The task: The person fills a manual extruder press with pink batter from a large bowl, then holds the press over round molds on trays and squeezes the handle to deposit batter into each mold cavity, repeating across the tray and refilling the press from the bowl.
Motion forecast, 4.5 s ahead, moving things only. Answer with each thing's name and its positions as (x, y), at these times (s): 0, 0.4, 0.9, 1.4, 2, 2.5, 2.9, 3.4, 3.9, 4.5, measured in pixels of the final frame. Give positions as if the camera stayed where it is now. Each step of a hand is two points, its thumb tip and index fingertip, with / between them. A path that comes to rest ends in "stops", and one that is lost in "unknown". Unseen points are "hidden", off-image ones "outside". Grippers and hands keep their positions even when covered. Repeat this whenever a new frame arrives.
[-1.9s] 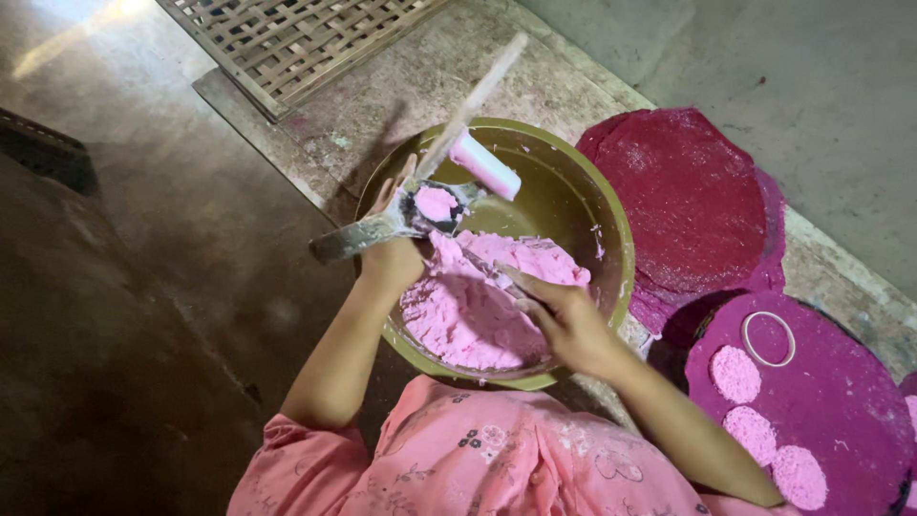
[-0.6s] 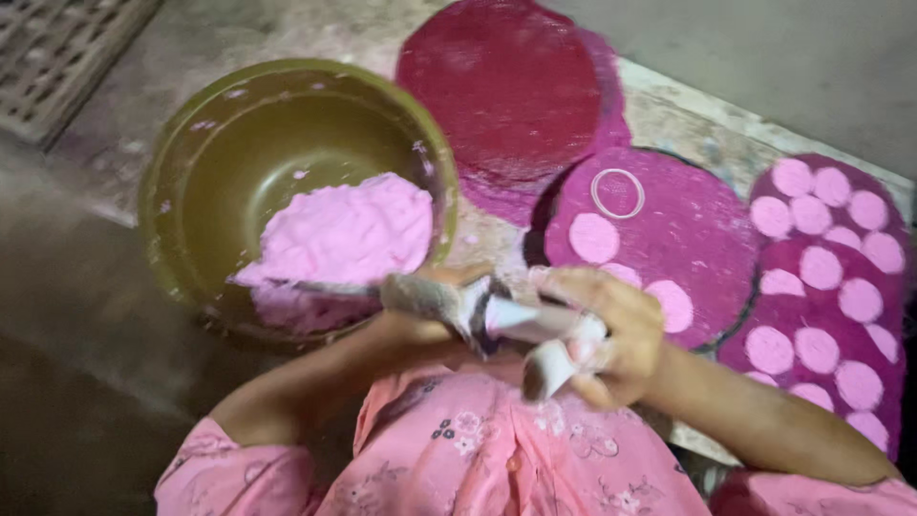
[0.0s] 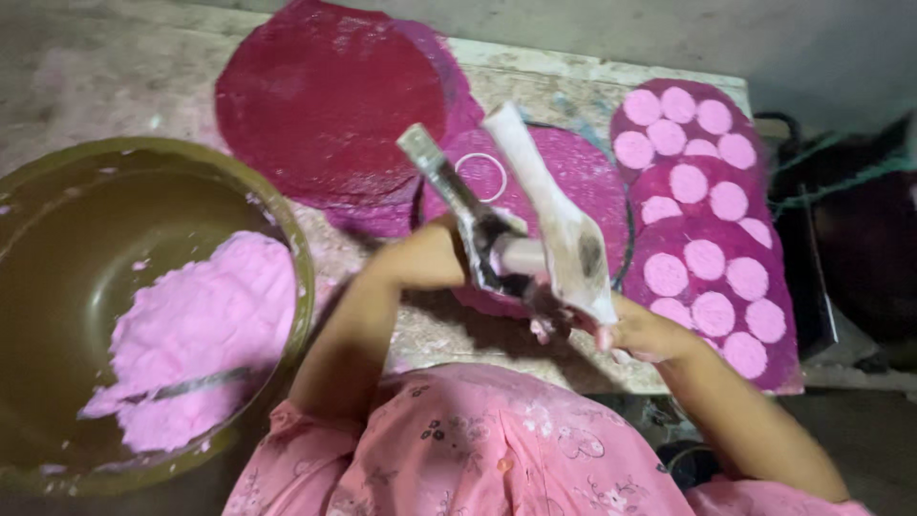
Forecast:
manual extruder press: (530, 258) (625, 255) (613, 235) (528, 265) (525, 227) (475, 225) (499, 210) (482, 223) (485, 209) (567, 194)
round ring mold: (480, 178) (480, 178) (456, 247) (455, 249) stops
round tray with purple mat: (527, 215) (516, 226) (502, 213) stops
left hand: (506, 280)/(528, 231) (443, 176)/(440, 145) (449, 284)/(454, 254) (433, 211)/(460, 170) (407, 169)/(419, 143) (353, 149)/(368, 150) (383, 139)/(406, 140) (376, 149)/(390, 151) (374, 132)/(393, 135) (459, 295)/(458, 219)
right hand: (604, 347)/(543, 288) (643, 343)/(613, 279) (624, 317)/(585, 270) (602, 299)/(542, 324) (601, 243)/(574, 274) (535, 245)/(544, 294) (544, 233)/(557, 270) (528, 239)/(540, 285) (527, 231)/(530, 247) (615, 238)/(567, 222)

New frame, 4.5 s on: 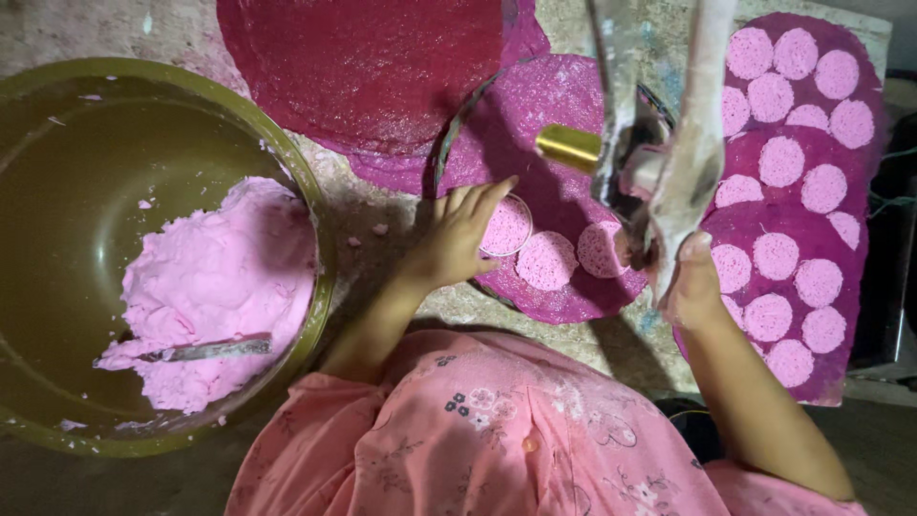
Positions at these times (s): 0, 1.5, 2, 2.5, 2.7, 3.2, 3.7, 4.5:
manual extruder press: (652, 172) (536, 113) (521, 130) (531, 103) (517, 104) (679, 129) (709, 226) (330, 415)
round ring mold: (503, 225) (498, 159) (498, 159) (498, 159) (498, 159) (500, 155) (520, 163) (552, 175)
left hand: (497, 264)/(507, 179) (402, 4)/(427, 37) (395, 28)/(424, 52) outside/(427, 28) outside (524, 183)/(484, 95) (604, 244)/(645, 146) (301, 380)/(302, 363)
right hand: (707, 243)/(641, 202) (577, 139)/(598, 154) (566, 147)/(584, 185) (563, 127)/(573, 136) (553, 129)/(559, 138) (710, 195)/(654, 209) (692, 300)/(678, 291) (398, 448)/(410, 399)

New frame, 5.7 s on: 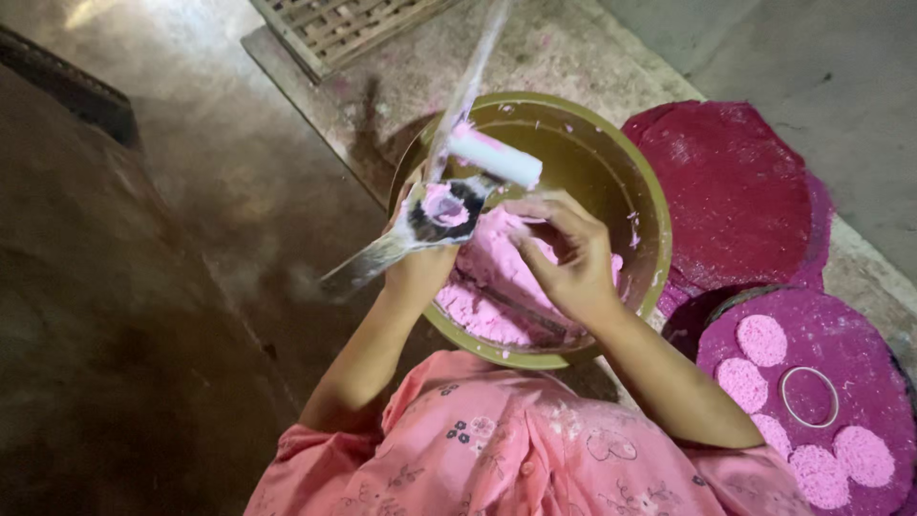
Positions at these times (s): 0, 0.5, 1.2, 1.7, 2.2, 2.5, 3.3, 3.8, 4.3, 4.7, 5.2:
manual extruder press: (444, 201) (419, 210) (425, 218) (498, 262) (459, 200) (456, 175) (505, 237) (499, 235) (449, 177) (603, 300) (595, 328)
metal knife: (513, 305) (489, 291) (516, 319) (599, 263) (551, 211) (523, 275) (527, 237) (525, 243) (537, 322) stops
left hand: (468, 216)/(450, 187) (446, 209)/(418, 177) (450, 209)/(424, 177) (502, 268)/(499, 202) (478, 218)/(458, 170) (458, 198)/(435, 130) (517, 250)/(515, 197) (498, 255)/(509, 202) (459, 229)/(474, 220) (554, 299)/(561, 283) (607, 354)/(615, 324)
right hand: (520, 234)/(513, 200) (495, 308)/(503, 275) (557, 338)/(521, 308) (651, 282)/(632, 267) (627, 267)/(602, 213) (563, 296)/(543, 262) (559, 273)/(546, 255) (546, 269)/(544, 254) (556, 251)/(580, 154) (750, 320)/(802, 219) (657, 371)/(690, 309)

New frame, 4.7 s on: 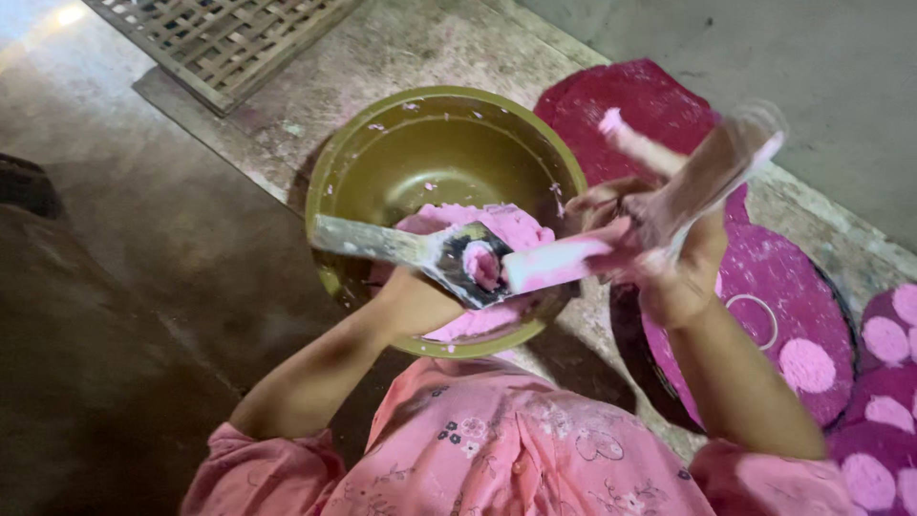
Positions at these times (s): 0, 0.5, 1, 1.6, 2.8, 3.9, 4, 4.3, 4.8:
manual extruder press: (523, 265) (523, 293) (361, 256) (773, 351) (818, 367) (779, 349) (795, 355) (791, 342) (834, 355)
left hand: (489, 275)/(493, 259) (547, 316)/(550, 287) (404, 289)/(394, 259) (724, 382)/(770, 318) (764, 243)/(779, 249) (740, 226)/(750, 240) (745, 236)/(758, 246) (757, 219)/(769, 234) (739, 301)/(725, 289)
right hand: (632, 255)/(659, 156) (573, 319)/(583, 256) (489, 258)/(474, 236) (824, 470)/(762, 407) (874, 415)/(808, 445) (808, 381)/(777, 424) (821, 386)/(800, 438) (820, 381)/(789, 413) (879, 408)/(810, 388)

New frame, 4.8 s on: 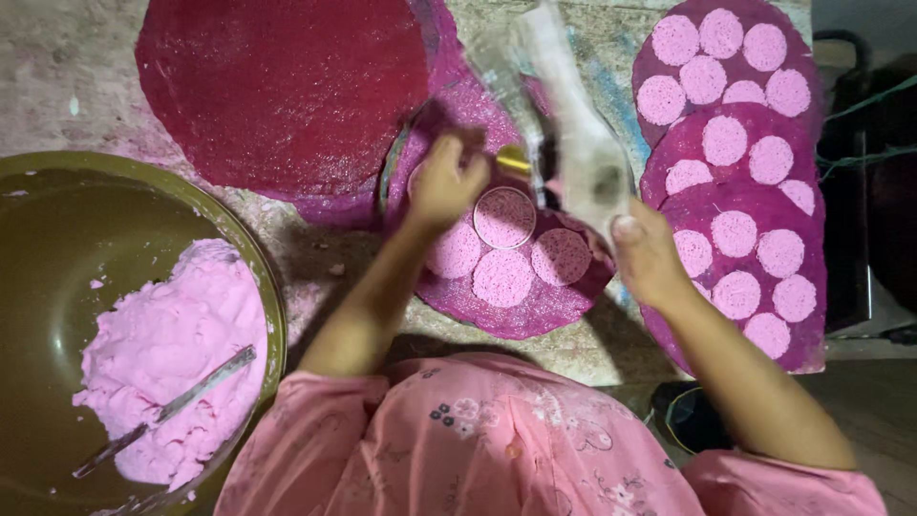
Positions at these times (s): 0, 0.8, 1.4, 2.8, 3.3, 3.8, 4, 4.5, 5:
manual extruder press: (580, 175) (743, 220) (590, 181) (580, 107) (465, 255) (284, 470) (144, 442) (31, 381) outside
round ring mold: (504, 218) (540, 156) (526, 159) stops
left hand: (490, 157)/(480, 144) (559, 179)/(543, 99) (468, 34)/(559, 26) outside/(487, 15) (520, 314)/(552, 254) (249, 460)/(271, 418) (100, 468)/(145, 418) (84, 395)/(43, 377) outside
right hand: (624, 221)/(584, 213) (759, 281)/(695, 260) (651, 190)/(624, 238) (622, 126)/(642, 135) (572, 327)/(636, 206) (420, 500)/(440, 431) (332, 331)/(303, 320) (69, 428)/outside outside

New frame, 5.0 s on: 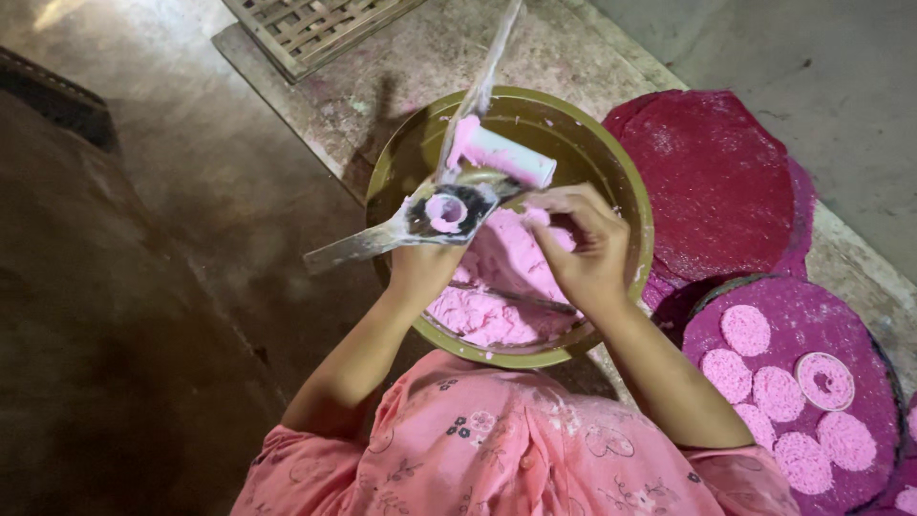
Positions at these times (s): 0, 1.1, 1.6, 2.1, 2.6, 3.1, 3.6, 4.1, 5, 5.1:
manual extruder press: (450, 204) (400, 224) (399, 222) (417, 217) (490, 242) (478, 233) (445, 189) (450, 178) (469, 231) (481, 227)
metal knife: (516, 297) (464, 284) (453, 259) (564, 343) (542, 246) (527, 241) (484, 178) (505, 222) (540, 231) (528, 234)
left hand: (474, 218)/(458, 186) (428, 218)/(400, 184) (431, 214)/(400, 176) (442, 212)/(412, 173) (514, 264)/(497, 201) (488, 255)/(477, 200) (454, 188)/(426, 145) (464, 197)/(448, 142) (488, 250)/(488, 224) (489, 252)/(488, 241)
right hand: (533, 215)/(537, 192) (505, 304)/(489, 274) (488, 269)/(491, 247) (609, 366)/(577, 338) (577, 268)/(561, 253) (595, 279)/(561, 244) (541, 245)/(526, 197) (528, 257)/(515, 223) (619, 263)/(597, 235) (570, 267)/(553, 237)

